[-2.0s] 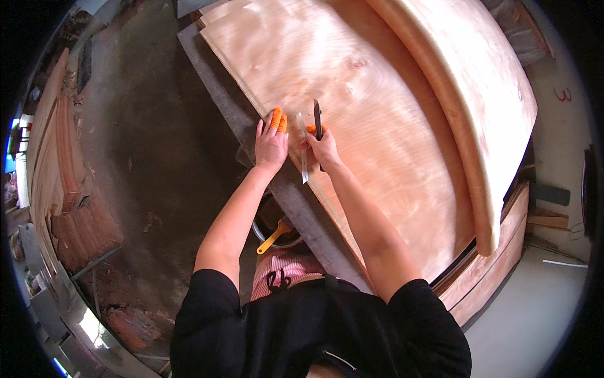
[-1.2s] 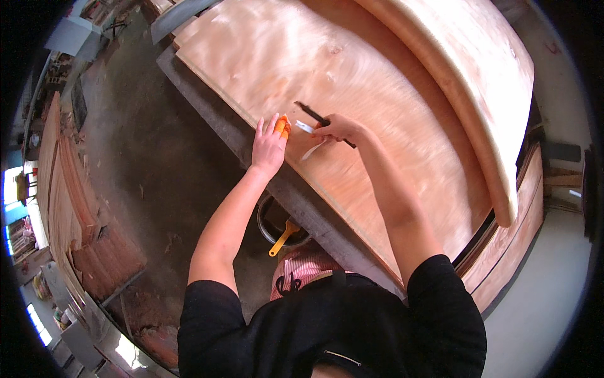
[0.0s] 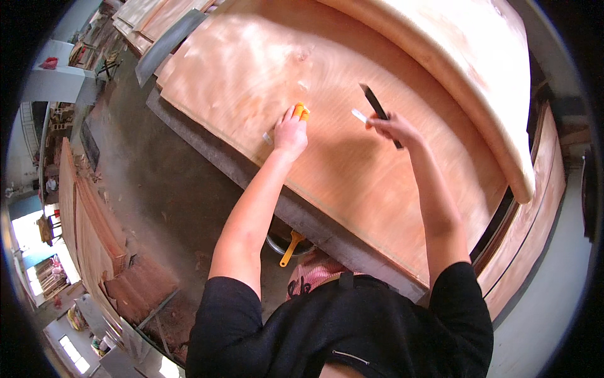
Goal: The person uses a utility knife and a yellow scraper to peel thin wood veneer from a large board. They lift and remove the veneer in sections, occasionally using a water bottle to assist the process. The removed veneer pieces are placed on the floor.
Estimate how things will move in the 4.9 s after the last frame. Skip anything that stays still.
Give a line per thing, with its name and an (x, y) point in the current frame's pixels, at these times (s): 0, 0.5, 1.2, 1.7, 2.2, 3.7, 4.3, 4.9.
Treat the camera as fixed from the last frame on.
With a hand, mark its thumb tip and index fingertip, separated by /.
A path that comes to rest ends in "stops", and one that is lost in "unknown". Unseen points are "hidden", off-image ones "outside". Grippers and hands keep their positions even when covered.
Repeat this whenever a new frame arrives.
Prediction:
black utility knife: (379, 112) (354, 100) (322, 62) (311, 60) (403, 148) (439, 326) (464, 311) (505, 262)
white tape strip: (360, 116) (335, 100) (305, 66) (307, 73) (386, 147) (437, 319) (464, 304) (506, 251)
large thin wood veneer sheet: (458, 47) (458, 47) (458, 47) (458, 47) (458, 47) (458, 47) (458, 47) (476, 88)
left hand: (304, 126)/(304, 120) (301, 127)/(286, 106) (301, 91)/(292, 79) (295, 89)/(294, 74) (311, 103)/(302, 93) (418, 285)/(425, 270) (494, 236)/(489, 226) (523, 168)/(522, 154)
right hand: (369, 123)/(370, 127) (343, 105)/(341, 112) (311, 71)/(312, 76) (321, 75)/(322, 75) (397, 157)/(388, 152) (438, 325)/(435, 322) (464, 310)/(462, 306) (507, 258)/(505, 256)

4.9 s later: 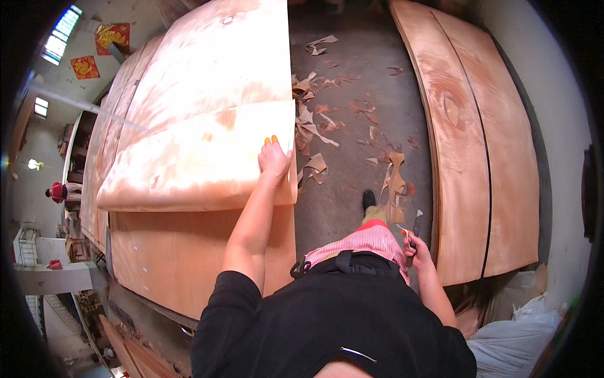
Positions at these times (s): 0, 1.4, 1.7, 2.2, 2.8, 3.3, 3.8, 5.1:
black utility knife: (413, 241) (365, 115) (354, 112) (331, 108) (289, 148) (274, 199) (303, 212) (227, 301)
white tape strip: (401, 229) (349, 108) (339, 106) (316, 106) (279, 165) (266, 220) (291, 233) (214, 316)
large thin wood veneer sheet: (203, 156) (202, 184) (194, 184) (191, 224) (196, 249) (191, 268) (208, 263) (180, 274)
left hand: (290, 151)/(275, 143) (235, 142)/(241, 153) (185, 178)/(187, 179) (188, 298)/(186, 293) (268, 316)/(264, 312) (293, 313)/(291, 310) (295, 318)/(299, 315) (205, 320)/(194, 318)
right hand: (412, 235)/(406, 234) (360, 115)/(358, 118) (349, 114)/(348, 116) (331, 112)/(328, 117) (292, 153)/(298, 156) (278, 203)/(285, 203) (307, 217)/(315, 217) (228, 308)/(230, 308)

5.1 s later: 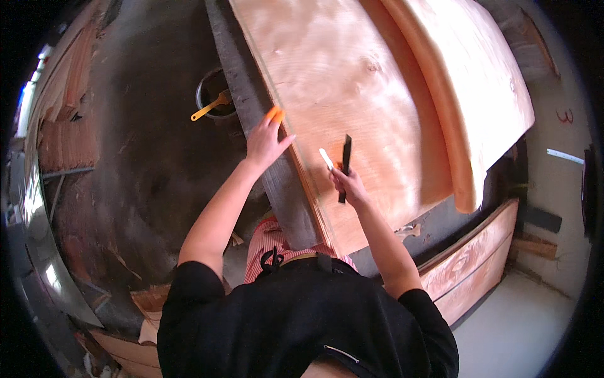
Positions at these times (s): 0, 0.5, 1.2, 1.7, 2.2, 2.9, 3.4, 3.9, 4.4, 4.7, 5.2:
black utility knife: (345, 165) (318, 121) (363, 121) (350, 102) (369, 147) (336, 199) (270, 209) (213, 157) (177, 87) (176, 40) (208, 2)
white tape strip: (327, 159) (299, 115) (353, 122) (345, 107) (346, 109) (351, 112) stops
left hand: (290, 136)/(281, 116) (288, 125)/(286, 112) (314, 117)/(314, 103) (327, 119)/(336, 105) (326, 125)/(335, 124) (277, 133)/(279, 120) (193, 196)/(194, 189) (153, 175)/(155, 173) (118, 148)/(120, 148) (114, 110)/(117, 110) (142, 27)/(145, 29)
right hand: (334, 169)/(331, 169) (304, 126)/(306, 127) (354, 125)/(352, 121) (344, 111)/(349, 112) (360, 146)/(356, 148) (327, 207)/(322, 208) (266, 218)/(262, 218) (208, 167)/(207, 167) (171, 95)/(171, 98) (170, 47)/(167, 50) (201, 5)/(201, 7)

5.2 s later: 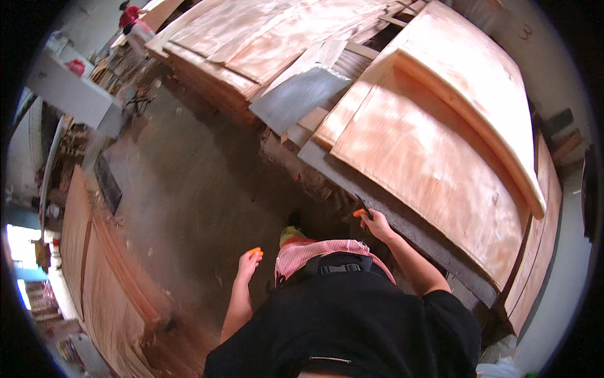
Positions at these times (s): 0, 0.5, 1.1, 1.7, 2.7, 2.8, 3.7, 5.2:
black utility knife: (365, 209) (374, 210) (362, 238) (360, 308) (430, 353) (437, 349) (493, 290) (556, 271)
large thin wood veneer sheet: (434, 170) (434, 170) (434, 170) (434, 170) (434, 170) (434, 170) (485, 223) (514, 187)
gray rectangular metal plate: (297, 98) (298, 96) (294, 86) (367, 143) (470, 243) (471, 245) (480, 271) (484, 248)
left hand: (257, 252)/(259, 249) (275, 125)/(275, 134) (272, 113)/(276, 112) (295, 161)/(307, 159) (439, 246)/(440, 245) (437, 249)/(439, 249) (447, 298)/(441, 291) (457, 264)/(453, 257)
right hand: (361, 216)/(358, 216) (367, 218)/(363, 217) (353, 247)/(351, 244) (353, 312)/(351, 308) (426, 354)/(424, 351) (434, 349)/(432, 347) (494, 286)/(491, 285) (561, 264)/(560, 264)

